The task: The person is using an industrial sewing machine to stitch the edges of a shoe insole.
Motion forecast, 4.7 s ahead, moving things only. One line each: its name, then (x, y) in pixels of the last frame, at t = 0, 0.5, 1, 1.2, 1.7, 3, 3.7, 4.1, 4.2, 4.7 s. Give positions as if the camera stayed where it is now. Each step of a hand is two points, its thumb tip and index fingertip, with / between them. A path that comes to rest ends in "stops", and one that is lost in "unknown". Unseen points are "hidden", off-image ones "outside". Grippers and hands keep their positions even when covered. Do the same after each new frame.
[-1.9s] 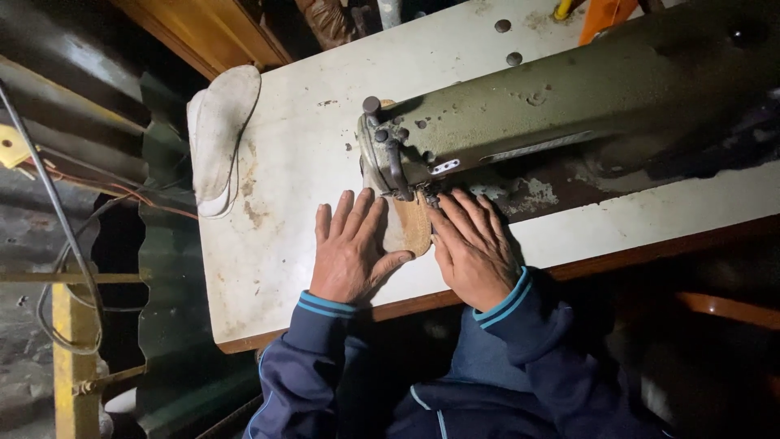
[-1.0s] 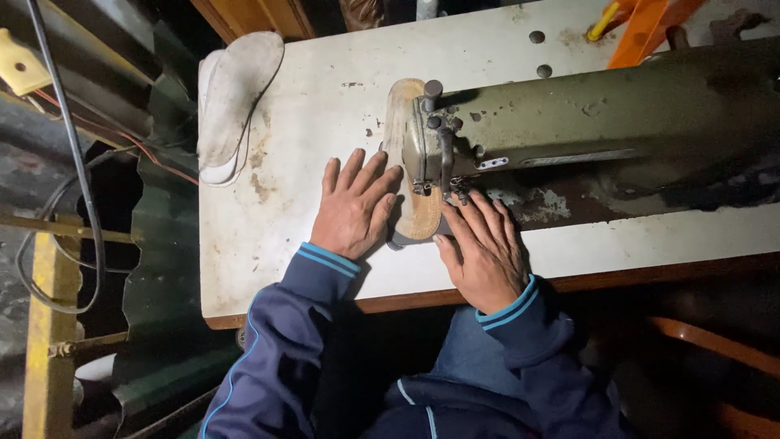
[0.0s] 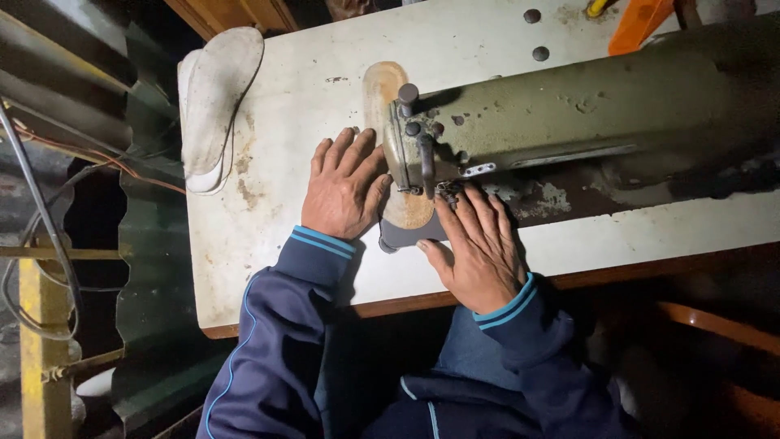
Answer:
tan and grey shoe insole: (396, 146) (383, 151) (359, 172) (355, 181) (352, 221) (386, 244) (402, 244) (404, 240) (405, 240) (405, 232)
left hand: (387, 177)/(386, 147) (380, 180)/(370, 156) (372, 212)/(357, 192) (372, 225)/(357, 203) (395, 267)/(376, 241) (375, 336)/(357, 303) (383, 336)/(392, 317) (400, 337)/(404, 309) (397, 334)/(404, 307) (407, 323)/(404, 297)
right hand: (422, 242)/(437, 199) (422, 244)/(439, 198) (421, 245)/(438, 198) (422, 246)/(438, 199) (419, 246)/(434, 203) (433, 242)/(434, 205) (446, 239)/(434, 210) stops

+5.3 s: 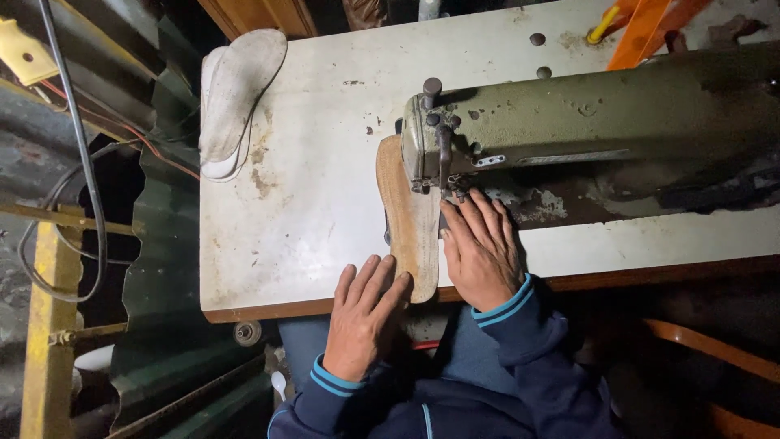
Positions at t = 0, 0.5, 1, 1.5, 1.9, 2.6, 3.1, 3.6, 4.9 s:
tan and grey shoe insole: (409, 217) (409, 215) (413, 214) (414, 208) (406, 189) (401, 183) (401, 175) (402, 169) (399, 150)
left hand: (401, 303)/(406, 275) (405, 300)/(406, 268) (400, 292)/(401, 264) (409, 290)/(408, 263) (416, 282)/(406, 251) (414, 267)/(408, 243) (409, 258)/(407, 234) (398, 252)/(405, 228) (398, 228)/(399, 198)

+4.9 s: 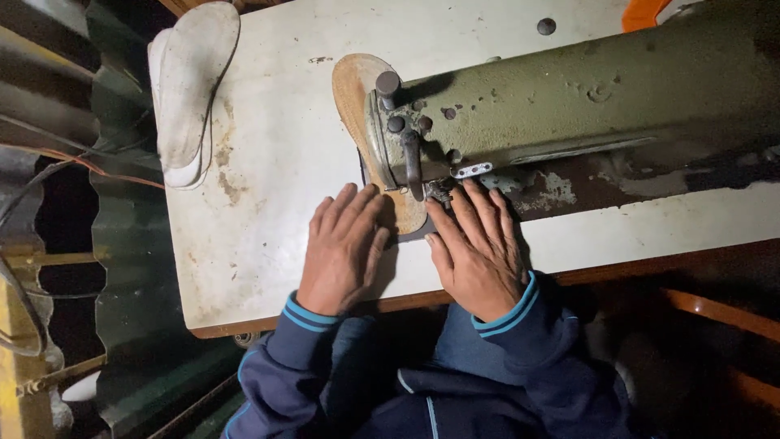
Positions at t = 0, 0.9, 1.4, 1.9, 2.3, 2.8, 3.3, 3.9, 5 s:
tan and grey shoe insole: (377, 144) (367, 127) (347, 140) (339, 205) (374, 242) (410, 259) (413, 253) (407, 244) (407, 224)
left hand: (384, 233)/(382, 197) (378, 173)/(379, 141) (369, 185)/(360, 159) (373, 239)/(363, 207) (406, 276)/(382, 244) (433, 300)/(416, 267) (432, 349)/(410, 285) (428, 335)/(404, 274) (417, 311)/(397, 258)
right hand: (429, 234)/(429, 205) (431, 230)/(427, 197) (439, 234)/(432, 195) (441, 236)/(437, 200) (443, 236)/(436, 195) stops

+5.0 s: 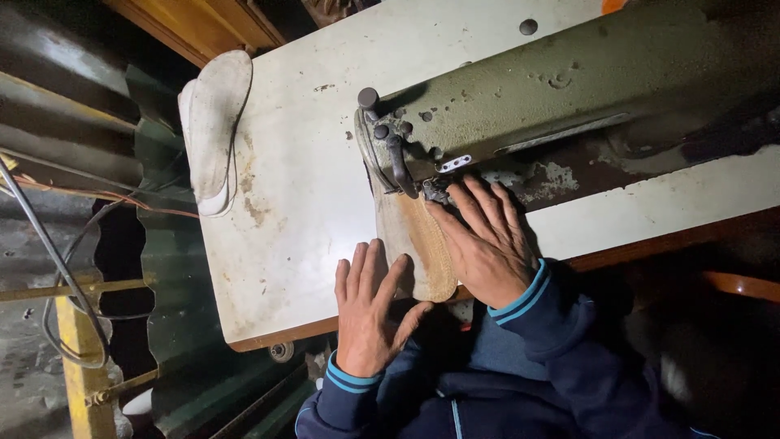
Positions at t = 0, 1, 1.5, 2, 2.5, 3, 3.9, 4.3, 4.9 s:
tan and grey shoe insole: (409, 223) (405, 207) (403, 200) (401, 189) (397, 179) (395, 167) (383, 144) (364, 149) (353, 209)
left hand: (429, 306)/(404, 256) (426, 282)/(395, 234) (424, 274)/(392, 224) (421, 264)/(388, 216) (415, 256)/(383, 206) (410, 246)/(380, 190) (375, 186)/(382, 152) (376, 192)/(368, 167) (400, 255)/(383, 226)

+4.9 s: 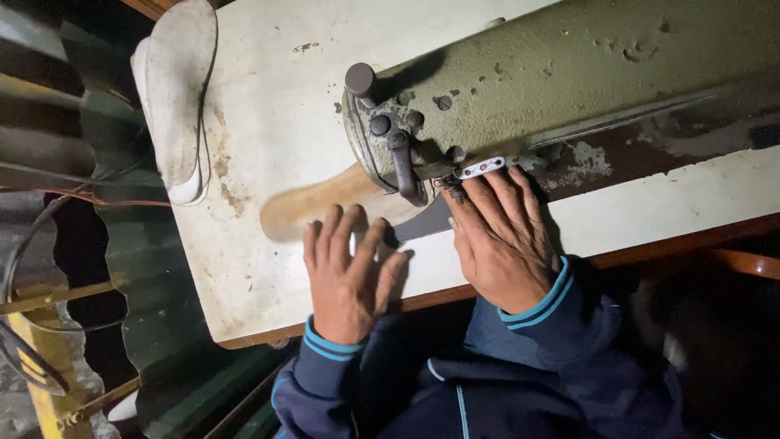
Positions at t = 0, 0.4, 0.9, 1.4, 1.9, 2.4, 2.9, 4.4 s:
tan and grey shoe insole: (347, 201) (386, 235) (422, 241) (424, 232) (424, 224) (422, 214) (421, 206) (407, 170)
left hand: (403, 253)/(383, 220) (449, 280)/(424, 254) (446, 308)/(422, 263) (458, 339)/(431, 280) (444, 321)/(424, 277) (437, 310)/(422, 276) (437, 299)/(420, 268) (435, 259)/(413, 241)

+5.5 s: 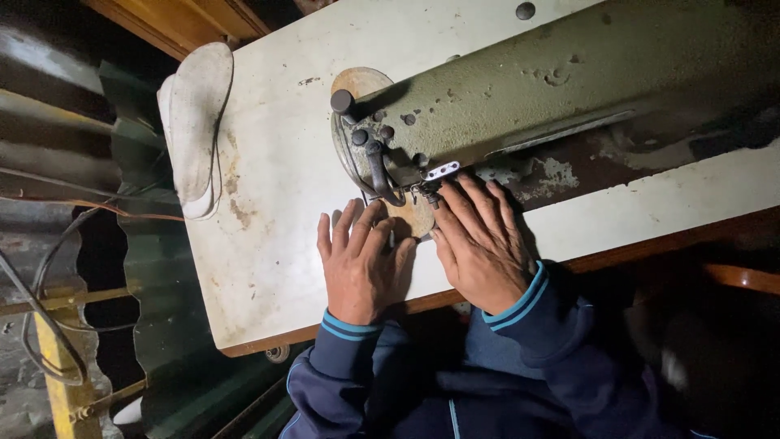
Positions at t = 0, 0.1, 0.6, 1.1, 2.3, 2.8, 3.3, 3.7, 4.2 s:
tan and grey shoe insole: (385, 155) (385, 151) (383, 141) (375, 127) (389, 250) (414, 266) (413, 261) (410, 260) (411, 253)
left hand: (415, 240)/(394, 222) (412, 238)/(394, 220) (405, 230)/(389, 211) (353, 176)/(366, 146) (409, 295)/(394, 269) (440, 314)/(421, 269) (457, 357)/(421, 277) (454, 354)/(418, 282) (451, 343)/(414, 280)

